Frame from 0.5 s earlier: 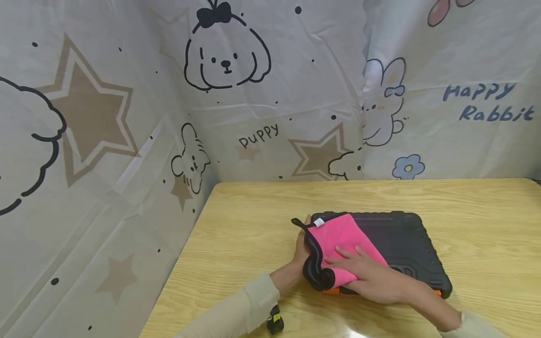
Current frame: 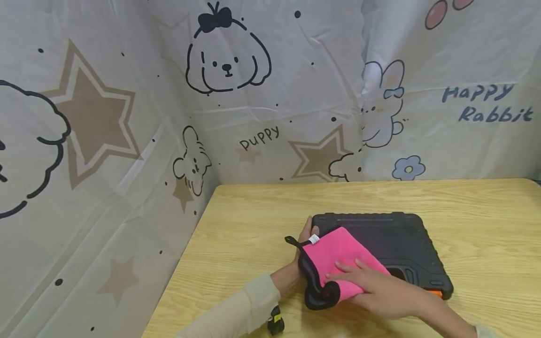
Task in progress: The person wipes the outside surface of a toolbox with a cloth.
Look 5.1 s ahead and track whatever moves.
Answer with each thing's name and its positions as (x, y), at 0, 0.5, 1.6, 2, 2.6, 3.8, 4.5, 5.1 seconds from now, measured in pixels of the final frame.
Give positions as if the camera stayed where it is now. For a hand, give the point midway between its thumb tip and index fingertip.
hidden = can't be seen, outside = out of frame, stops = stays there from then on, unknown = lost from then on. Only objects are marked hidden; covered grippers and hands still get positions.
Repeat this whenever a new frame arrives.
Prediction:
pink cloth with black trim: (340, 266) (363, 243) (380, 215) (372, 224) (372, 244) (404, 231) (433, 201) (415, 212)
right hand: (327, 282) (354, 228) (348, 219) (346, 239) (349, 259) (390, 213) (423, 185) (389, 215)

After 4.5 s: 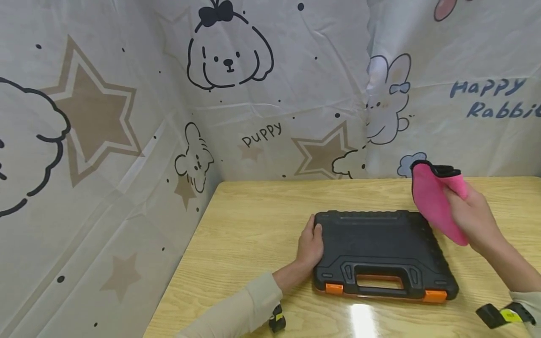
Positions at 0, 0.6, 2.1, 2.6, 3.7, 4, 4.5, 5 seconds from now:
pink cloth with black trim: (440, 200) (420, 211) (424, 253) (427, 266) (381, 253) (349, 274) (349, 280) (363, 283)
right hand: (429, 183) (393, 214) (400, 265) (403, 280) (366, 257) (332, 285) (318, 308) (334, 318)

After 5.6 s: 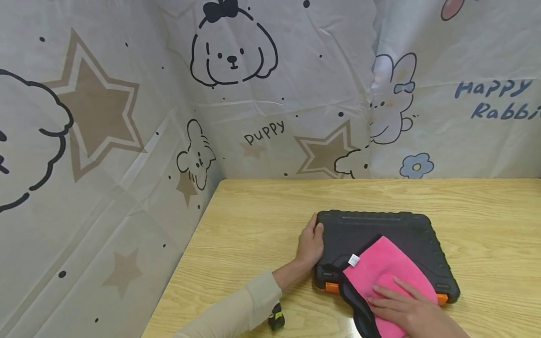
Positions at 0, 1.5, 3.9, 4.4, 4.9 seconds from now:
pink cloth with black trim: (389, 284) (453, 298) hidden hidden (508, 277)
right hand: (362, 322) (423, 332) unknown

